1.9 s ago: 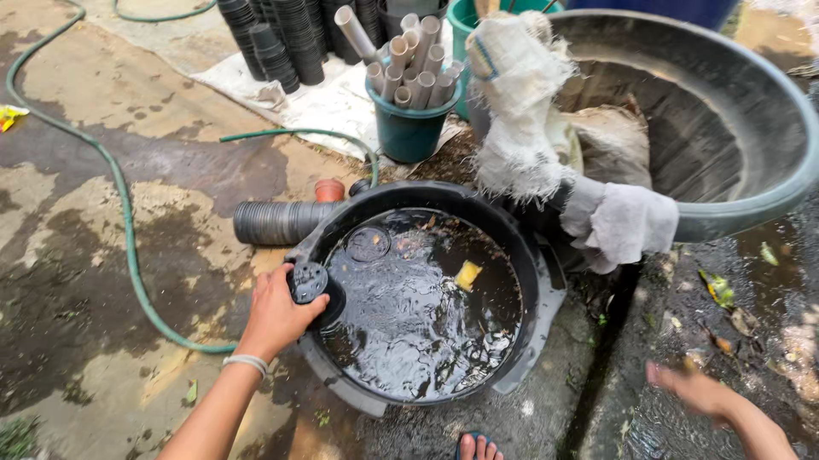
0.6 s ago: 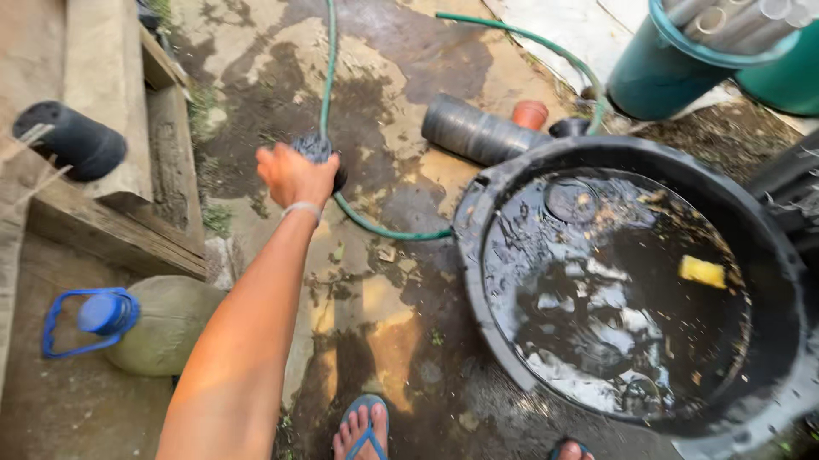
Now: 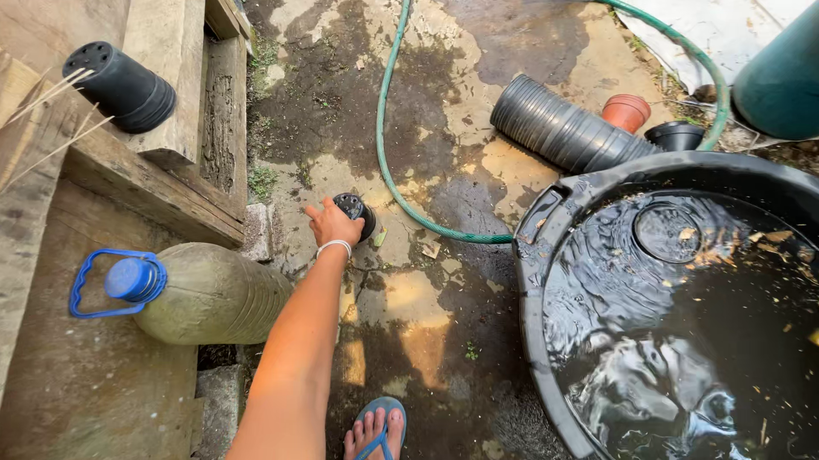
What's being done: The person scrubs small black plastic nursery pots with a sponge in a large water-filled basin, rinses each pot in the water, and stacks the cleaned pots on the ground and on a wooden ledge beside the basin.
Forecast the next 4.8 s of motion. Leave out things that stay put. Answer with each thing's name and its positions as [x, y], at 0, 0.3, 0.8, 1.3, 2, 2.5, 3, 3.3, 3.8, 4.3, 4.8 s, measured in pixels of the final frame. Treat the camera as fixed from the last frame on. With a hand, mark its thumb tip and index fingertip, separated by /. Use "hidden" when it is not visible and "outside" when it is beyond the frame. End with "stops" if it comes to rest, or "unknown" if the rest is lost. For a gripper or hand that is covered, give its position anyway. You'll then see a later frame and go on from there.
small black plastic nursery pot: hidden hidden hidden hidden [658, 313] [639, 304] [604, 305] [619, 309] [639, 329] [659, 336] [645, 353]
small black plastic nursery pot: [667, 233] [667, 233] [667, 233] [617, 243] [616, 276] [623, 235] hidden hidden hidden hidden hidden
yellow sponge: [814, 337] [814, 337] [814, 337] [731, 362] [752, 394] [728, 399] [696, 371] [663, 336] [670, 364] [682, 358] [694, 333]
left hand: [363, 219]/[324, 198] [364, 226]/[323, 201] [623, 265]/[636, 231] [596, 261]/[590, 258] [576, 263]/[579, 265] [637, 310]/[628, 300] [617, 288]/[606, 292] [617, 282]/[618, 296] [639, 292]/[631, 322] [636, 289]/[647, 326] [638, 298]/[639, 345]

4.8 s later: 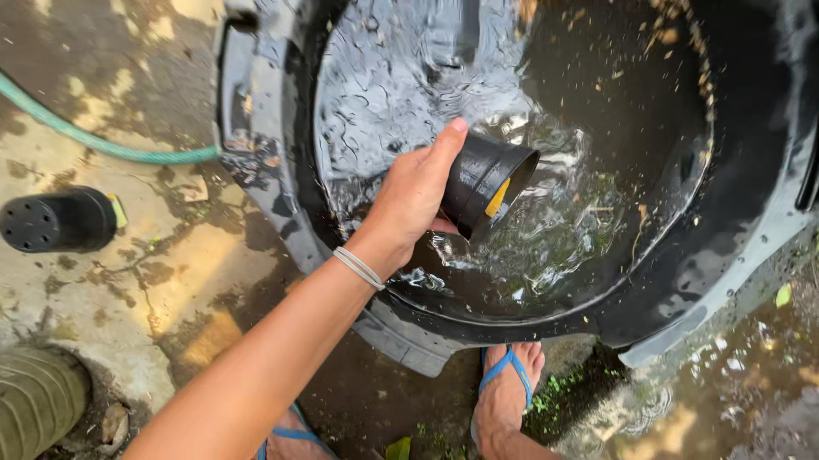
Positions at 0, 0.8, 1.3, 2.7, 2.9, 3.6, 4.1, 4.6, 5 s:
small black plastic nursery pot: [486, 183] [497, 191] [463, 176] [399, 113] [425, 131] [443, 147] [463, 141] [456, 161] [452, 153]
yellow sponge: [498, 198] [483, 192] [475, 189] [446, 98] [436, 125] hidden hidden hidden [446, 176]
left hand: [454, 124]/[480, 172] [471, 135]/[490, 187] [438, 131]/[455, 170] [352, 92]/[388, 95] [377, 104]/[419, 120] [403, 111]/[428, 139] [432, 115]/[439, 105] [422, 110]/[453, 146] [409, 113]/[440, 123]
right hand: [498, 359]/[514, 334] [526, 364]/[529, 354] [497, 314]/[515, 307] [463, 115]/[454, 89] [473, 144]/[444, 112] [466, 171]/[450, 160] [471, 129]/[458, 126] [485, 175]/[460, 147] [476, 180]/[462, 173]

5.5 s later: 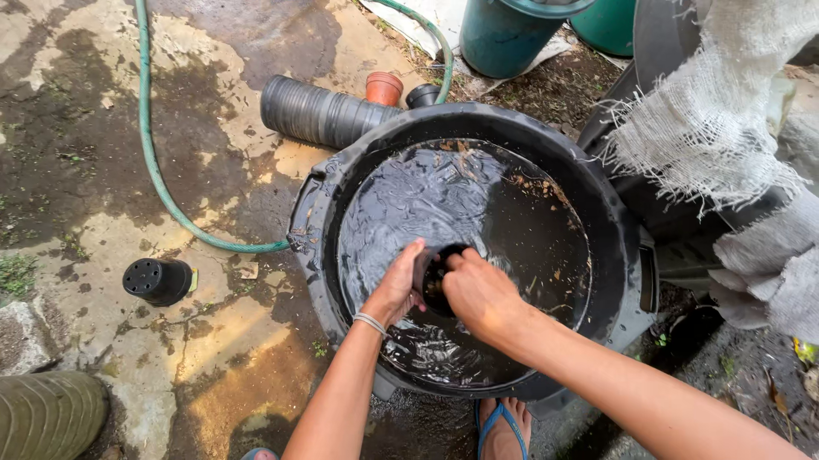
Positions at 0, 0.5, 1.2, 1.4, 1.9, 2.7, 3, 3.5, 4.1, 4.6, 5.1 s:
small black plastic nursery pot: [442, 279] [439, 276] [437, 276] [435, 279] [432, 265] [440, 274] [430, 256] [418, 247] [402, 235] [416, 253] [413, 245]
yellow sponge: [433, 278] [439, 272] [435, 272] [434, 272] [430, 272] [447, 278] [452, 280] [463, 277] [475, 274] [456, 260] [431, 243]
left hand: [416, 240]/[436, 255] [417, 239]/[438, 265] [416, 241]/[431, 265] [415, 244]/[429, 274] [406, 230]/[424, 252] [415, 237]/[424, 275] [414, 237]/[411, 242] [421, 280]/[386, 239] [364, 220]/[394, 218] [386, 223]/[414, 226] [377, 226]/[398, 222]
right hand: [466, 300]/[455, 287] [464, 297]/[444, 283] [444, 295]/[430, 271] [451, 302]/[445, 293] [439, 268]/[427, 261] [446, 299]/[438, 289] [463, 283]/[453, 280] [467, 300]/[472, 274] [467, 276]/[471, 270] [438, 263]/[430, 244] [430, 245]/[433, 233]

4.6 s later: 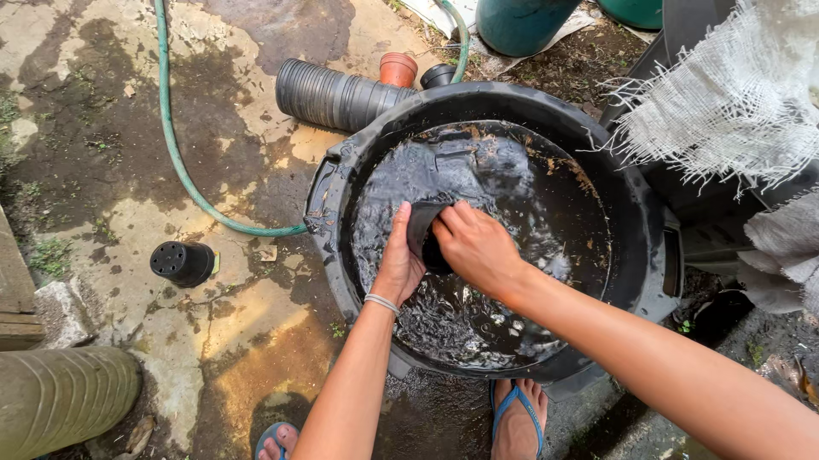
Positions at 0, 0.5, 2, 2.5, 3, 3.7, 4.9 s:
small black plastic nursery pot: [431, 236] [428, 228] [436, 244] [429, 238] [400, 250] [400, 264] [409, 262]
yellow sponge: [471, 244] [446, 226] [428, 233] [437, 229] hidden hidden [426, 274]
left hand: [401, 206]/[429, 209] [392, 209]/[413, 205] [404, 211]/[433, 223] [392, 218]/[426, 225] [357, 234]/[397, 232] [362, 229]/[386, 234] [367, 237]/[396, 235]
right hand: [453, 247]/[445, 227] [445, 227]/[448, 216] [452, 261]/[440, 229] [434, 241]/[441, 237] [390, 264]/[380, 254] [393, 286]/[367, 274] [437, 296]/[423, 285]

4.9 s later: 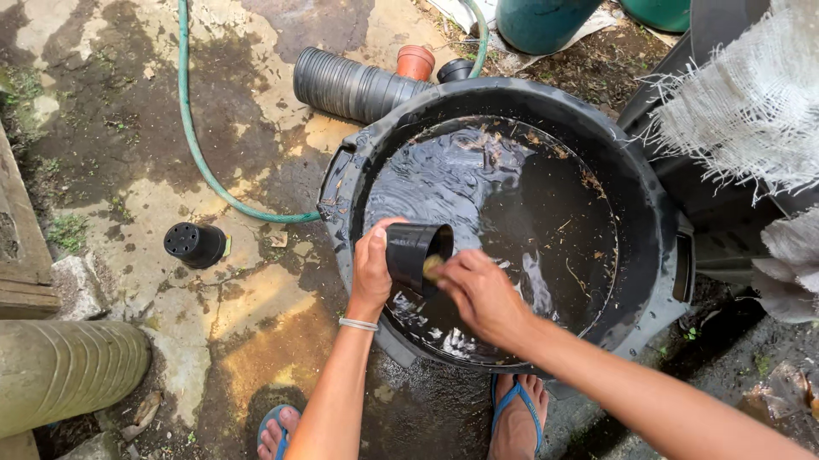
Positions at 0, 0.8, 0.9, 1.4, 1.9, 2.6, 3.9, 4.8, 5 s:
small black plastic nursery pot: [417, 254] [425, 242] [425, 243] [412, 252] [398, 254] [429, 229] [468, 247] [467, 254] [462, 269]
yellow sponge: [434, 267] [446, 269] [450, 249] [397, 286] [380, 292] [449, 241] [499, 202] [510, 247] [470, 238]
left hand: [377, 227]/[406, 227] [386, 220]/[415, 227] [384, 221]/[413, 228] [374, 221]/[402, 227] [374, 225]/[402, 231] [399, 211]/[424, 230] [445, 241]/[444, 242] [453, 267]/[458, 259] [455, 271]/[459, 257]
right hand: [444, 289]/[431, 278] [458, 270]/[451, 269] [463, 241]/[453, 248] [424, 297]/[404, 290] [380, 276]/[370, 271] [460, 241]/[450, 236] [497, 208]/[503, 200] [511, 254]/[514, 237] [477, 252]/[473, 241]

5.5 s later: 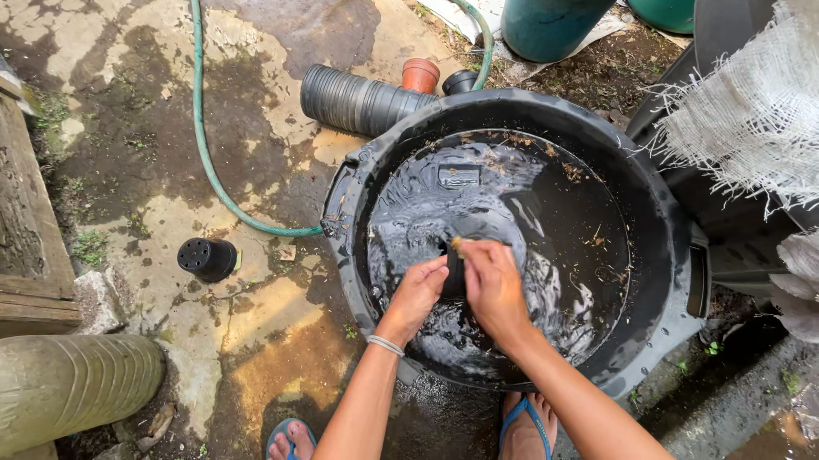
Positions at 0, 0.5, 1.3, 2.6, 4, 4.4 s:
small black plastic nursery pot: [453, 273] [432, 258] [434, 256] [435, 268] [471, 206] [356, 193]
yellow sponge: [458, 244] [450, 249] [455, 277] [459, 287] [485, 207] [333, 183]
left hand: [447, 268]/[462, 265] [404, 242]/[422, 243] [411, 270]/[422, 256] [412, 264]/[423, 255] [464, 209]/[455, 214] [336, 170]/[345, 173]
right hand: [467, 264]/[464, 243] [454, 268]/[450, 245] [458, 280]/[458, 267] [462, 294]/[464, 284] [494, 212]/[500, 208] [346, 191]/[347, 178]

